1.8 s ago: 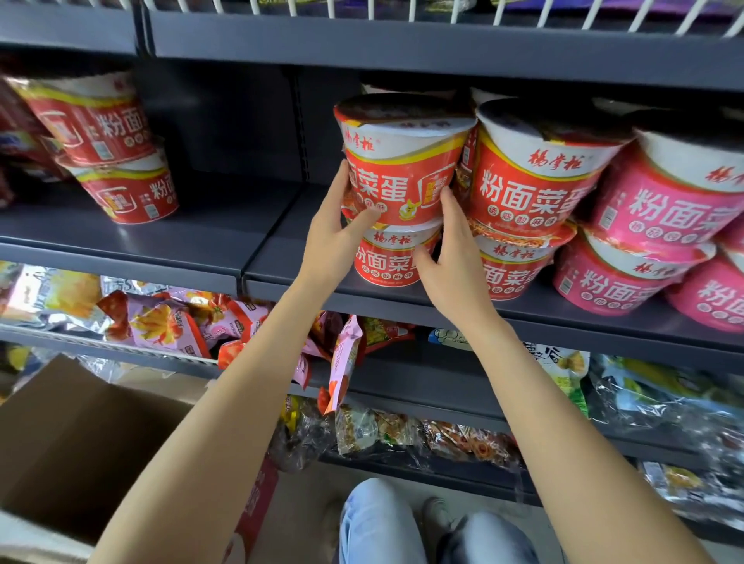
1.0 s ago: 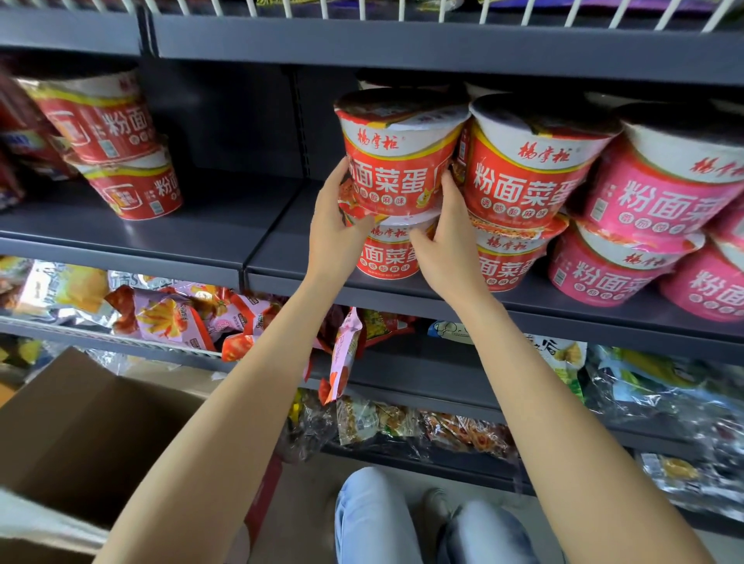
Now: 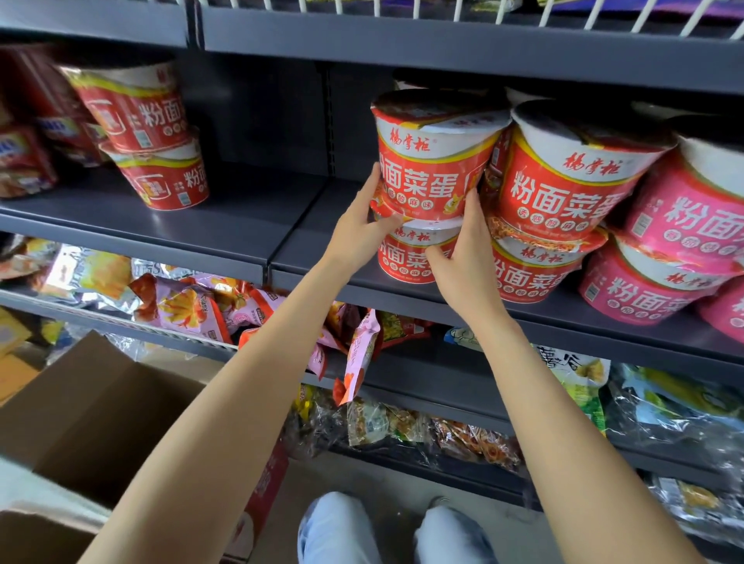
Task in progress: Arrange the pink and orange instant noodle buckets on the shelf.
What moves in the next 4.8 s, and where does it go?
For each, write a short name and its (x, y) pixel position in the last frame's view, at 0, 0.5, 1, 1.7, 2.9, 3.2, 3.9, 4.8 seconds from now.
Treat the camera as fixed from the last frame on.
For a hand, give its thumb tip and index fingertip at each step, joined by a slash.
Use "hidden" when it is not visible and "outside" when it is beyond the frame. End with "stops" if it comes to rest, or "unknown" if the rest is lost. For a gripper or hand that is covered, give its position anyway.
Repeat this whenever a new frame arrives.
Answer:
stack of two orange instant noodle buckets: (146, 140) (146, 140) (148, 137) (244, 151) (306, 174) (312, 176) stops
left hand: (405, 212)/(376, 166) (157, 247)/(170, 224) (146, 154)/(91, 143) (246, 183)/(202, 141) (298, 194)/(253, 162) (318, 203)/(264, 174) (332, 178)/(272, 143) (304, 193)/(272, 173)
right hand: (424, 234)/(469, 181) (242, 234)/(236, 212) (183, 124)/(190, 113) (258, 166)/(282, 136) (342, 230)/(347, 185) (345, 237)/(348, 185) (345, 228)/(345, 182) (339, 229)/(344, 181)

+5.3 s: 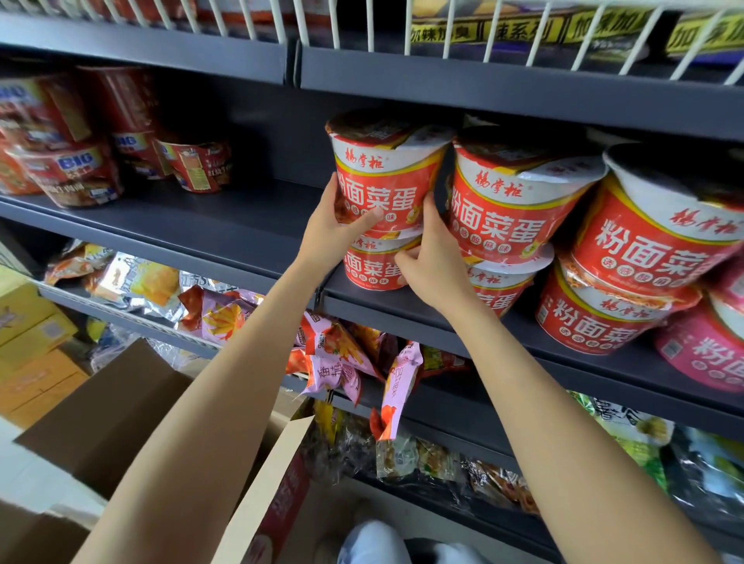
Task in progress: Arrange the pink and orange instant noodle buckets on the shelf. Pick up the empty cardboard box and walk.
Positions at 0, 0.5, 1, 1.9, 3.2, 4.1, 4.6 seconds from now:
open cardboard box with orange print: (35, 538) (35, 538) (35, 538) (35, 538) outside hidden hidden
open cardboard box with pink print: (192, 454) (192, 454) (192, 454) (192, 454) (88, 431) outside outside
left hand: (381, 209)/(352, 176) (379, 209)/(344, 177) (384, 225)/(343, 180) (100, 554)/outside outside unknown
right hand: (392, 244)/(423, 186) (384, 247)/(415, 187) (394, 255)/(418, 196) (160, 489)/(162, 474) (15, 536)/(40, 511) outside outside

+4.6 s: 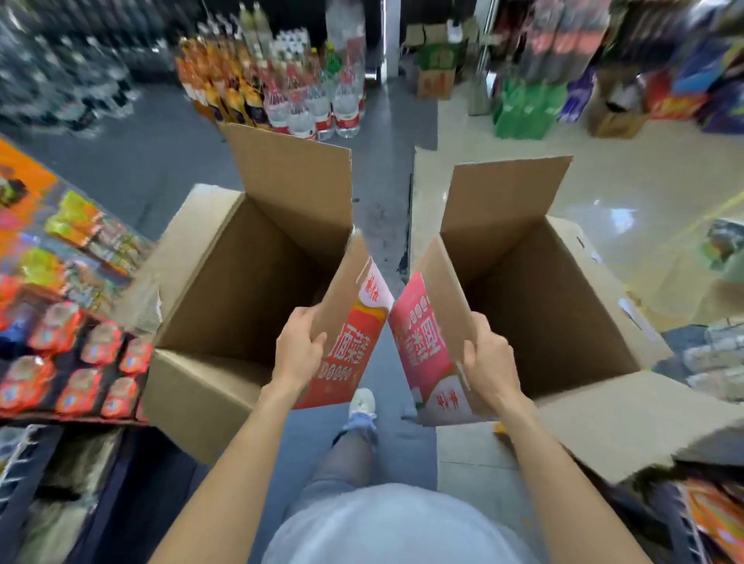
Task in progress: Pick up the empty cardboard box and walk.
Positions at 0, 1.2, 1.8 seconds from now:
open cardboard box with orange print: (253, 297) outside outside
open cardboard box with pink print: (541, 314) (513, 1) (476, 14)
left hand: (324, 332)/(322, 307) (411, 13)/(408, 5) (430, 26)/(426, 21)
right hand: (467, 337)/(465, 317) (469, 15)/(476, 14) (440, 18)/(446, 21)

